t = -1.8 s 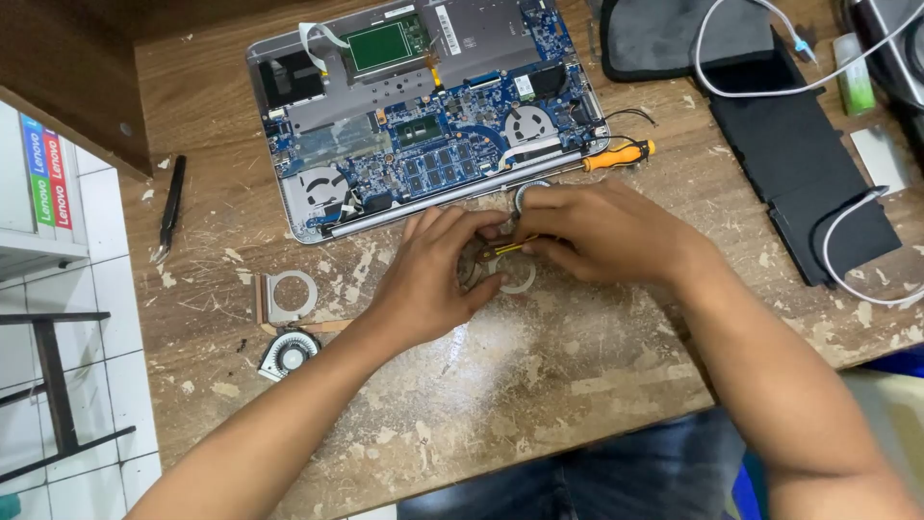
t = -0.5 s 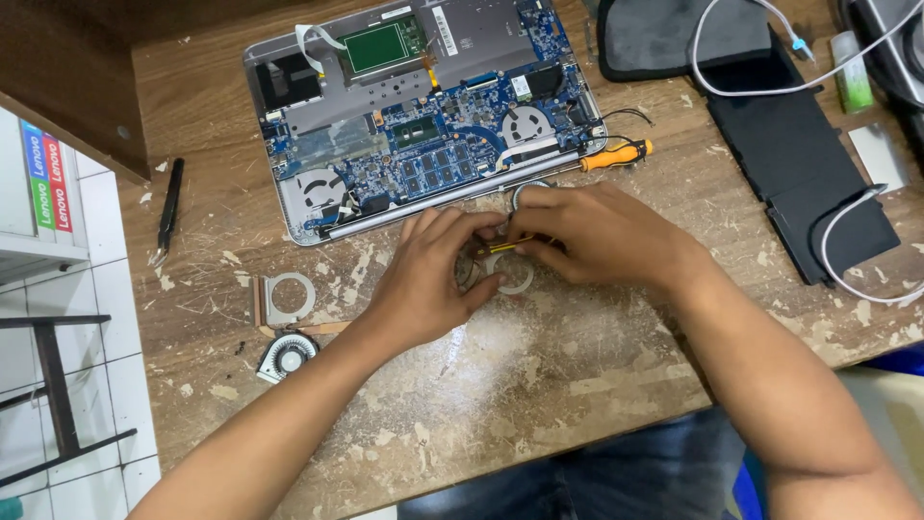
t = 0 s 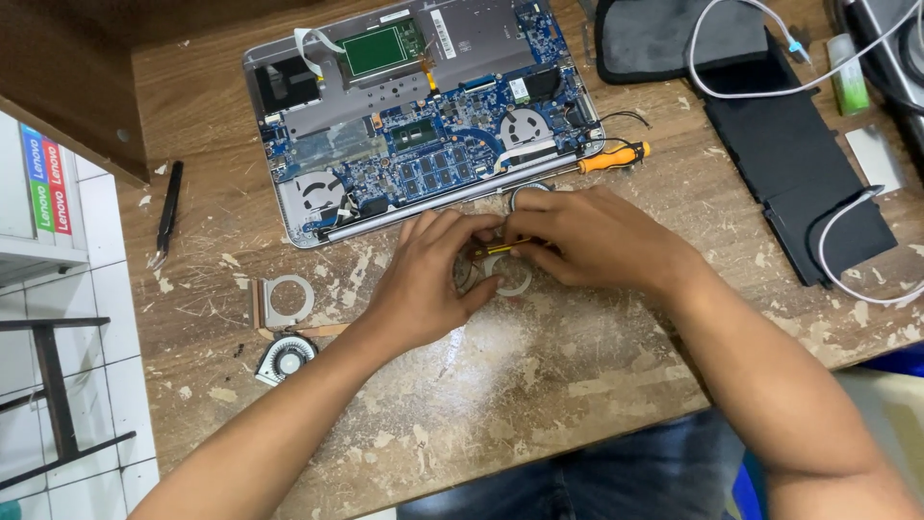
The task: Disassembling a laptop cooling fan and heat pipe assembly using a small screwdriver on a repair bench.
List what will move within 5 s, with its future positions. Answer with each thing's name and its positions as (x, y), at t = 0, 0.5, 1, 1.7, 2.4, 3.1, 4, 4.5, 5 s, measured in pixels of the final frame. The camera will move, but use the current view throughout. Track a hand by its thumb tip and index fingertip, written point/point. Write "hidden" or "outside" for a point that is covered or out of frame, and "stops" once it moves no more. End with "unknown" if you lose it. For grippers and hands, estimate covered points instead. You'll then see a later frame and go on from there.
small yellow and black screwdriver: (501, 248) (497, 245) (497, 248) (507, 252) (502, 249) (505, 251) (501, 248) (518, 250) (521, 248)
right hand: (529, 248)/(509, 245) (524, 249)/(504, 240) (521, 254)/(505, 247) (529, 257)/(513, 251) (520, 255)/(507, 249) (527, 257)/(515, 255) (519, 252)/(505, 248) (534, 255)/(525, 252) (541, 253)/(535, 252)

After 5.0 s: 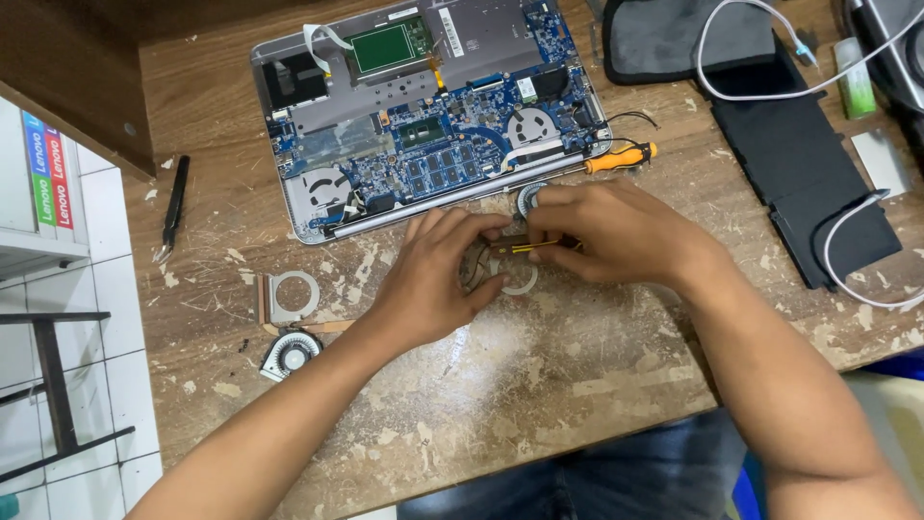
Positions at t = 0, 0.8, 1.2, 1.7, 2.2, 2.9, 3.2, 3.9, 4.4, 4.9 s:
small yellow and black screwdriver: (527, 247) (505, 249) (506, 249) (495, 248) (505, 248) (508, 253) (519, 254) (525, 253) (516, 251) (510, 254)
right hand: (547, 252)/(541, 251) (530, 255)/(518, 258) (531, 254)/(522, 255) (515, 256)/(507, 255) (530, 255)/(523, 258) (535, 258)/(528, 262) (545, 257)/(536, 260) (555, 254)/(547, 253) (541, 253)/(538, 255) (535, 262)/(528, 263)

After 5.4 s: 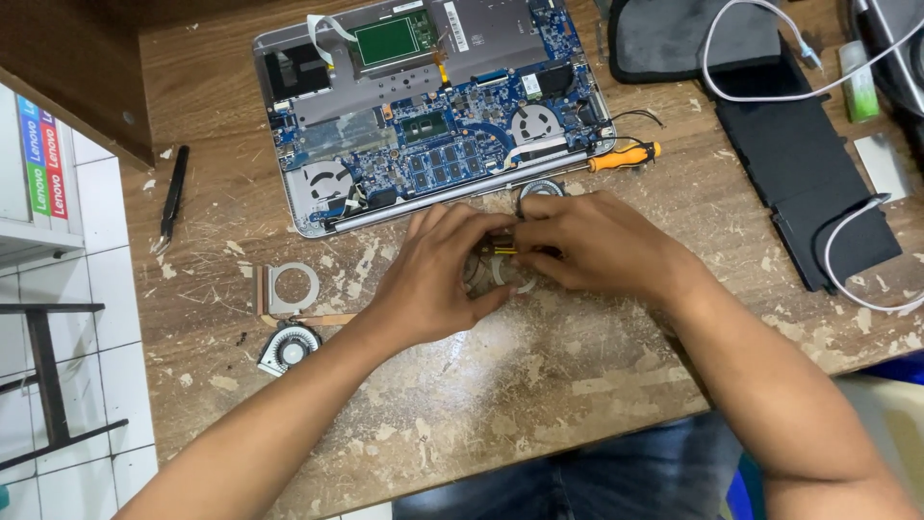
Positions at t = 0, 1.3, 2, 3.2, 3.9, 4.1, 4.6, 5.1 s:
small yellow and black screwdriver: (508, 251) (502, 278) (528, 245) (520, 248) (523, 247) (531, 245) (549, 240) (563, 239)
left hand: (506, 295)/(507, 227) (457, 263)/(511, 215) (474, 261)/(509, 218) (479, 277)/(508, 220) (485, 270)/(509, 224) (485, 270)/(507, 226) (495, 271)/(512, 225) (498, 271)/(512, 231)
right hand: (535, 257)/(528, 261) (522, 287)/(518, 288) (544, 248)/(536, 246) (546, 255)/(525, 256) (552, 253)/(528, 251) (566, 252)/(538, 247) (567, 255)/(572, 252) (579, 251)/(577, 251)

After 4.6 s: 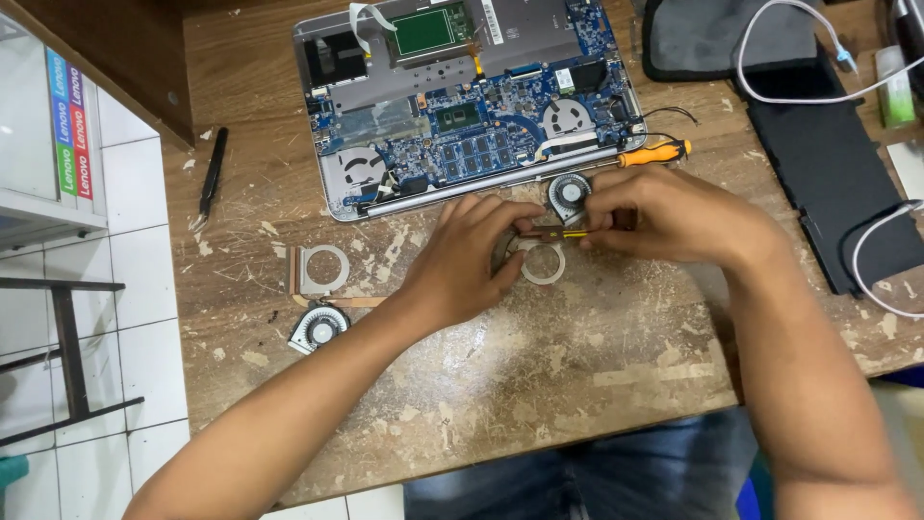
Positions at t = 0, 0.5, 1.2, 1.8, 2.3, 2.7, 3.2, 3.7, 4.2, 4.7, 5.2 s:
small yellow and black screwdriver: (577, 233) (591, 232) (569, 236) (535, 239) (593, 232) (568, 240) (551, 256) (594, 270) (581, 239) (587, 268) (553, 244)
left hand: (523, 260)/(542, 216) (526, 260)/(541, 222) (519, 262)/(537, 222) (518, 266)/(536, 223) (526, 272)/(544, 217) (528, 272)/(544, 217) (542, 295)/(546, 218) (526, 263)/(543, 220) (530, 278)/(546, 221) (529, 277)/(546, 221) (497, 274)/(540, 219)
right hand: (595, 248)/(599, 245) (606, 244)/(605, 244) (603, 241)/(584, 241) (559, 248)/(554, 244) (613, 242)/(621, 237) (591, 244)/(589, 253) (573, 258)/(571, 266) (602, 273)/(607, 282) (598, 239)/(594, 243) (601, 269)/(609, 277) (571, 243)/(569, 251)

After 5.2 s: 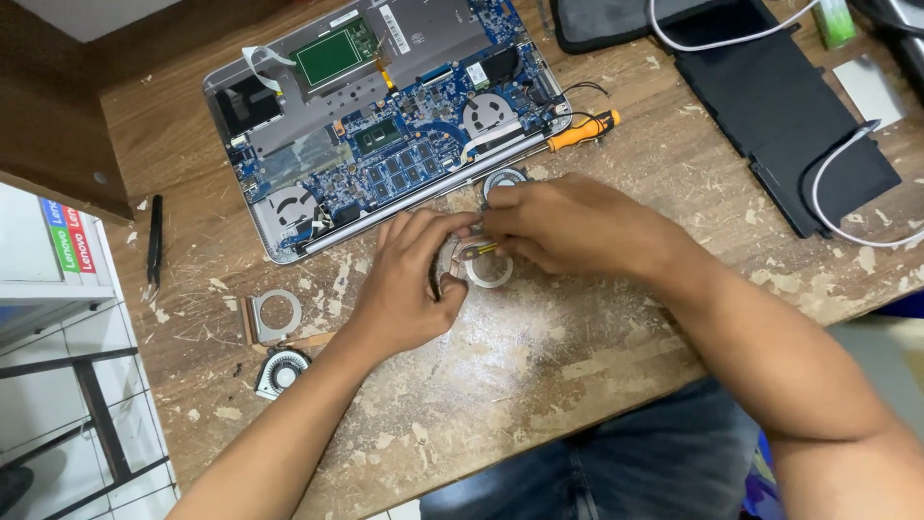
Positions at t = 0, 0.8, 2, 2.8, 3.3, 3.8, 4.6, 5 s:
small yellow and black screwdriver: (489, 247) (526, 259) (477, 248) (490, 242) (502, 247) (519, 237) (515, 277) (486, 249)
left hand: (443, 286)/(474, 224) (448, 285)/(475, 228) (474, 290)/(472, 229) (476, 289)/(474, 228) (476, 289)/(474, 229) (475, 289)/(475, 228) (453, 292)/(474, 230) (443, 295)/(470, 229)
right hand: (506, 243)/(508, 251) (544, 253)/(546, 262) (510, 253)/(501, 254) (519, 244)/(515, 247) (531, 246)/(521, 250) (550, 240)/(547, 244) (533, 283)/(545, 283) (508, 250)/(506, 248)

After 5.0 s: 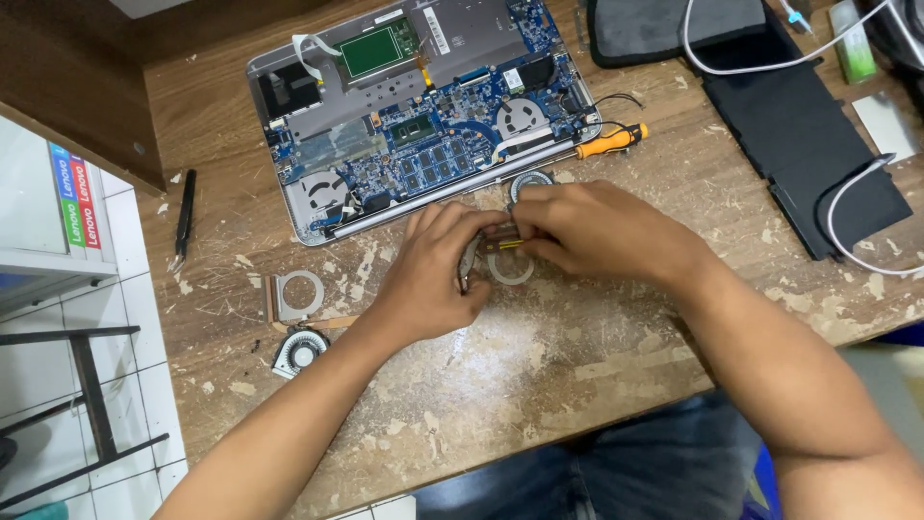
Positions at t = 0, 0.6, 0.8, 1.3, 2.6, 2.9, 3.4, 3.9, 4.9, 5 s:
small yellow and black screwdriver: (513, 244) (537, 269) (530, 268) (508, 243) (523, 241) (545, 242) (536, 278) (546, 262) (528, 269) (517, 256)
right hand: (534, 247)/(532, 245) (558, 272)/(558, 275) (554, 274)/(557, 275) (531, 246)/(526, 245) (551, 246)/(544, 248) (574, 249)/(567, 251) (552, 282)/(559, 285) (567, 269)/(563, 274) (548, 273)/(555, 273) (539, 255)/(537, 259)

